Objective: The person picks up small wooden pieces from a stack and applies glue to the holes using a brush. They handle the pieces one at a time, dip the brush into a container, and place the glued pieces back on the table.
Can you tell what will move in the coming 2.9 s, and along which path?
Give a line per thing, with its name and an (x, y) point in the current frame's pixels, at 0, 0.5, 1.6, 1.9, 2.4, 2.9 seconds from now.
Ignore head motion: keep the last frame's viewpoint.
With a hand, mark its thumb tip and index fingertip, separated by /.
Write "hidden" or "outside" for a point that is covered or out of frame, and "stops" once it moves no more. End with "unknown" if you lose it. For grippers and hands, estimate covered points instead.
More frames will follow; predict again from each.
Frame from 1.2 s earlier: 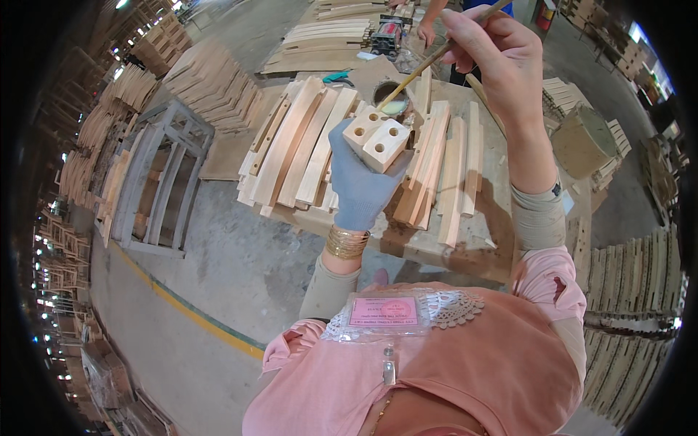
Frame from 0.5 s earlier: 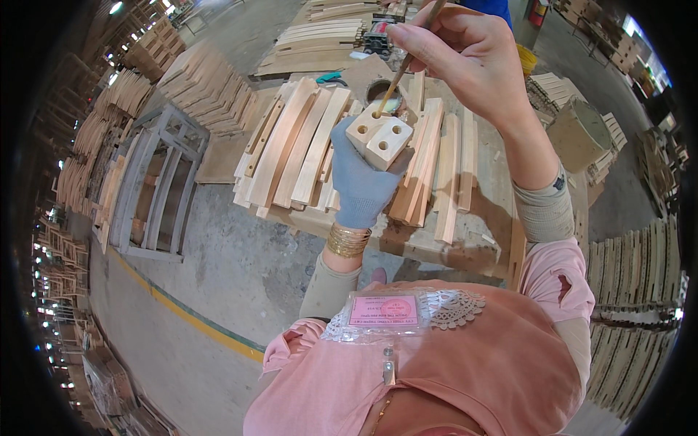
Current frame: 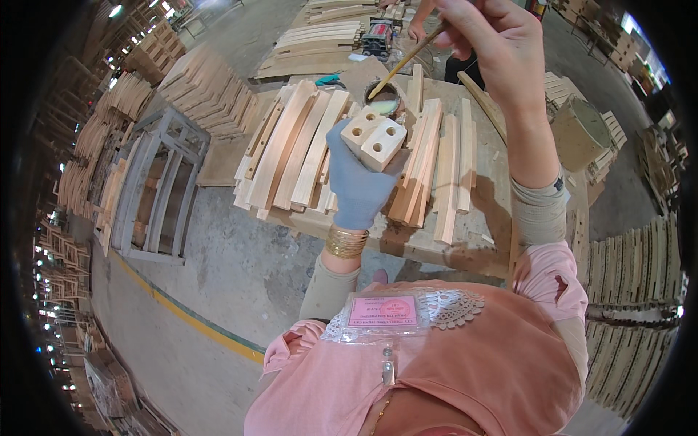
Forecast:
pair of wooden pieces with drilled holes: (374, 138) (345, 144) (342, 138) (353, 131) (365, 127) (369, 126)
thin wooden glue brush stick: (425, 43) (406, 73) (425, 77) (433, 46) (418, 53) (392, 57)
left hand: (407, 154)/(359, 122) (384, 160)/(335, 132) (381, 153)/(335, 127) (390, 148)/(348, 123) (396, 145)/(352, 121) (399, 145)/(355, 119)
right hand: outside/(443, 9) (400, 64)/(408, 68) (440, 65)/(436, 76) (452, 17)/(447, 29) (407, 33)/(409, 37) (372, 49)/(382, 53)

